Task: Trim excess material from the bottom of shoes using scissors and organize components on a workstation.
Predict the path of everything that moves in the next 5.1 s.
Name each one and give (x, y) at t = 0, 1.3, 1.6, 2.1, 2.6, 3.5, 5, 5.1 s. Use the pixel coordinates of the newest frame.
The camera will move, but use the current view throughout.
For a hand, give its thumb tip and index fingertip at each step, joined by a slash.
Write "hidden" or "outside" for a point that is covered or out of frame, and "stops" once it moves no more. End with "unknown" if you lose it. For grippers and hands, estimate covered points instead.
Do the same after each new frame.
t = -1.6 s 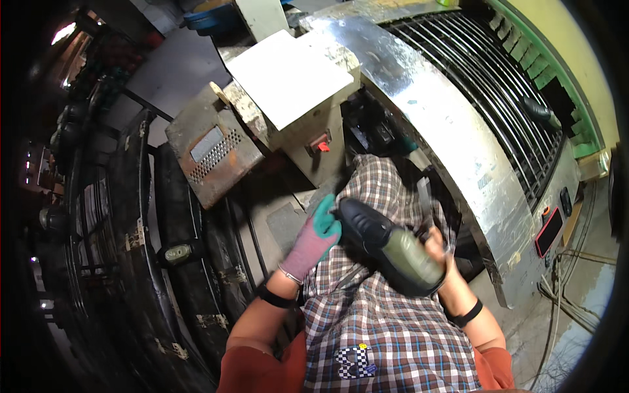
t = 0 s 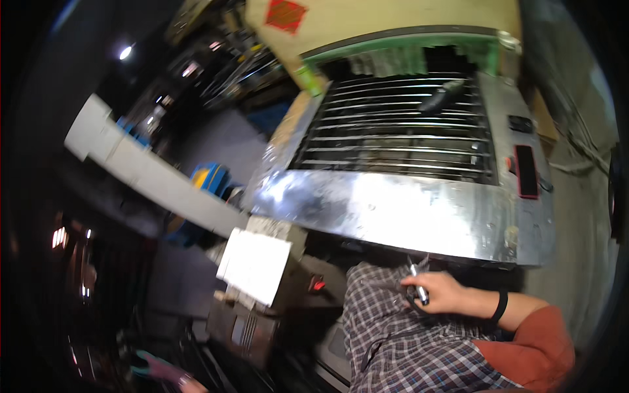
black shoe with white bottom on a green last: (441, 97) (444, 106) (421, 157) (370, 313) (366, 323) stops
large black-handled scissors: (413, 290) (504, 252) (499, 236) (452, 270) (398, 319) (391, 326) (410, 328) (410, 328)
silver pen with black tip: (419, 285) (517, 244) (513, 232) (457, 264) (409, 316) (405, 326) (419, 314) (419, 314)
left hand: (141, 350)/(133, 354) (449, 131)/(428, 124) (412, 175)/(421, 192) (401, 334)/(370, 312) (358, 336)/(381, 325) (370, 348)/(374, 328) (366, 340)/(382, 326) (356, 338)/(380, 326)
right hand: (413, 303)/(407, 284) (507, 257)/(512, 237) (504, 244)/(507, 224) (450, 272)/(443, 252) (404, 326)/(393, 314) (397, 337)/(389, 329) (439, 321)/(410, 323) (438, 321)/(409, 322)

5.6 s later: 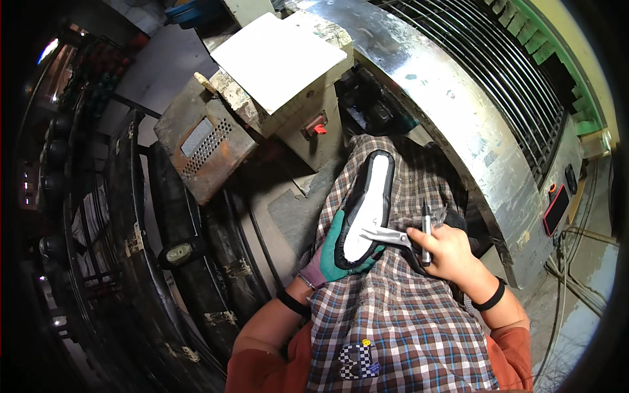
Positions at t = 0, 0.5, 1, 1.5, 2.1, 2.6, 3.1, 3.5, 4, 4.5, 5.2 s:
black shoe with white bottom on a green last: (367, 210) (368, 212) (381, 228) (339, 237) (265, 223) (257, 198) hidden hidden hidden hidden hidden
large black-handled scissors: (403, 239) (427, 203) (422, 219) (375, 217) (421, 206) (422, 182) (420, 200) (429, 201) (499, 203) (514, 212) (489, 152)
silver pen with black tip: (427, 234) (437, 212) (429, 224) (391, 222) (433, 211) (437, 207) (442, 202) (447, 198) (515, 209) (522, 226) (505, 152)
left hand: (337, 216)/(372, 221) (343, 215)/(377, 222) (355, 227)/(332, 205) (327, 236)/(337, 243) (267, 215)/(267, 217) (238, 195)/(239, 193) (267, 191)/(266, 191) (314, 223)/(311, 222) (286, 192)/(277, 177) (437, 182)/(439, 162) (389, 209)/(387, 193)
right hand: (423, 254)/(413, 232) (422, 216)/(428, 194) (418, 230)/(414, 209) (376, 239)/(371, 210) (428, 222)/(423, 201) (410, 205)/(413, 197) (414, 206)/(416, 201) (439, 214)/(433, 190) (499, 220)/(512, 200) (508, 227)/(523, 214) (495, 177)/(498, 159)

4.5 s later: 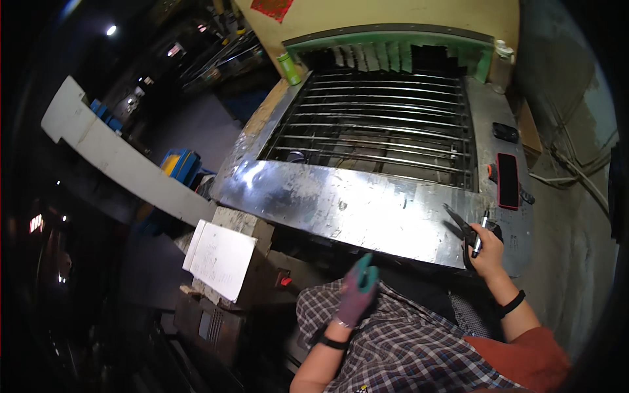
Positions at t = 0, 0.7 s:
large black-handled scissors: (465, 232) (404, 215)
silver pen with black tip: (481, 234) (417, 202)
left hand: (375, 274)/(368, 259) (366, 307)/(359, 296)
right hand: (470, 246)/(474, 226) (423, 228)/(414, 214)

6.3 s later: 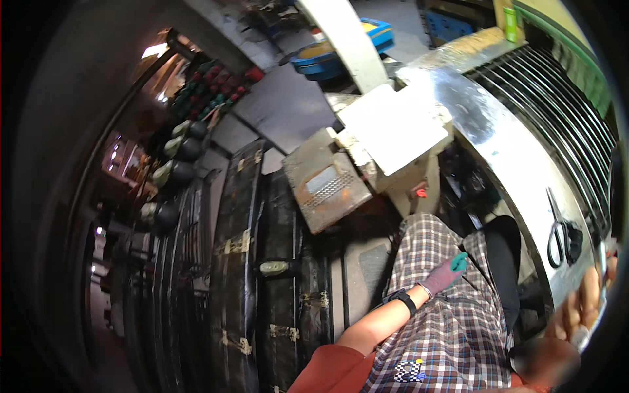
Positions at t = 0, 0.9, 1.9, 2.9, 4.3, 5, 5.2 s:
silver pen with black tip: (601, 267) (578, 291) (534, 194) (539, 203) stops
left hand: (463, 267)/(466, 254) (453, 268)/(457, 255) (459, 269)/(463, 256) (459, 270)/(464, 256) (456, 273)/(459, 257) (486, 279)/(488, 253) (483, 272)/(481, 248)

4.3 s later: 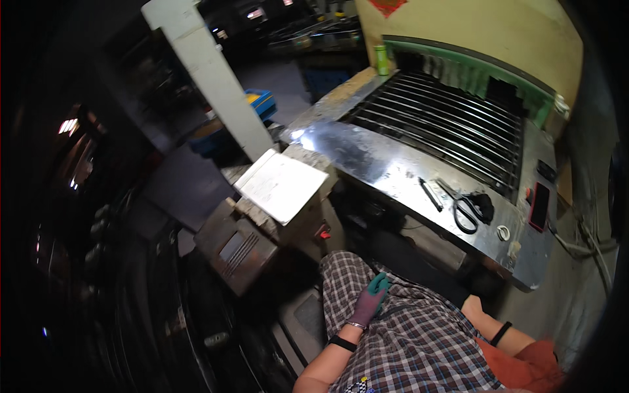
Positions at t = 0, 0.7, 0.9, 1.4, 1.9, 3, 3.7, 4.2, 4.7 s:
white oval earphone case: hidden (402, 267) (402, 268) (412, 273) (421, 285) (406, 261) stops
left hand: (385, 286)/(383, 273) (410, 275)/(402, 255) (404, 271)/(394, 254) (410, 277)/(399, 257) (412, 293)/(414, 280) (399, 269)/(398, 255) (397, 271)/(398, 258) (399, 272)/(400, 261) (403, 269)/(402, 260)
right hand: (456, 304)/(457, 306) (416, 286)/(414, 261) (412, 284)/(410, 259) (423, 270)/(415, 258) (435, 273)/(433, 262) (427, 270)/(425, 259) (416, 268)/(415, 253) (410, 263)/(418, 252) (414, 255)/(416, 242)

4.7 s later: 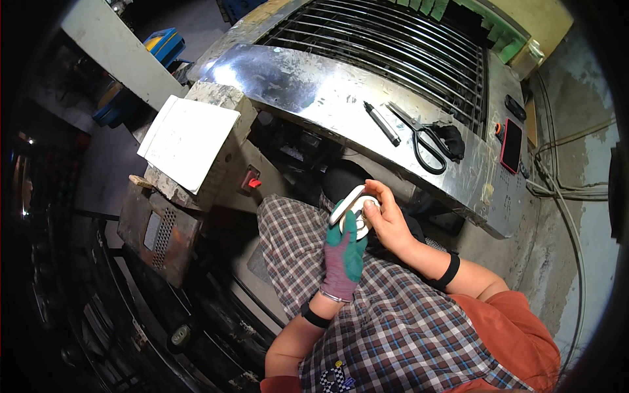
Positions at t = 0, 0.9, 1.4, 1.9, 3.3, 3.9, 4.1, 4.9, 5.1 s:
white oval earphone case: (355, 212) (352, 220) (357, 221) (357, 222) (358, 222) (365, 221) (364, 228) hidden hidden
left hand: (355, 223)/(352, 210) (359, 223)/(345, 207) (362, 228)/(345, 207) (365, 233)/(352, 211) (361, 226)/(360, 210) (350, 233)/(354, 205) (364, 238)/(360, 215) (352, 228)/(363, 212) (353, 222)/(363, 207)
right hand: (366, 203)/(366, 185) (369, 208)/(360, 195) (366, 210)/(361, 197) (366, 217)/(364, 195) (380, 221)/(379, 200) (385, 208)/(375, 202) (380, 235)/(369, 212) (455, 266)/(452, 257) (450, 264)/(447, 255)

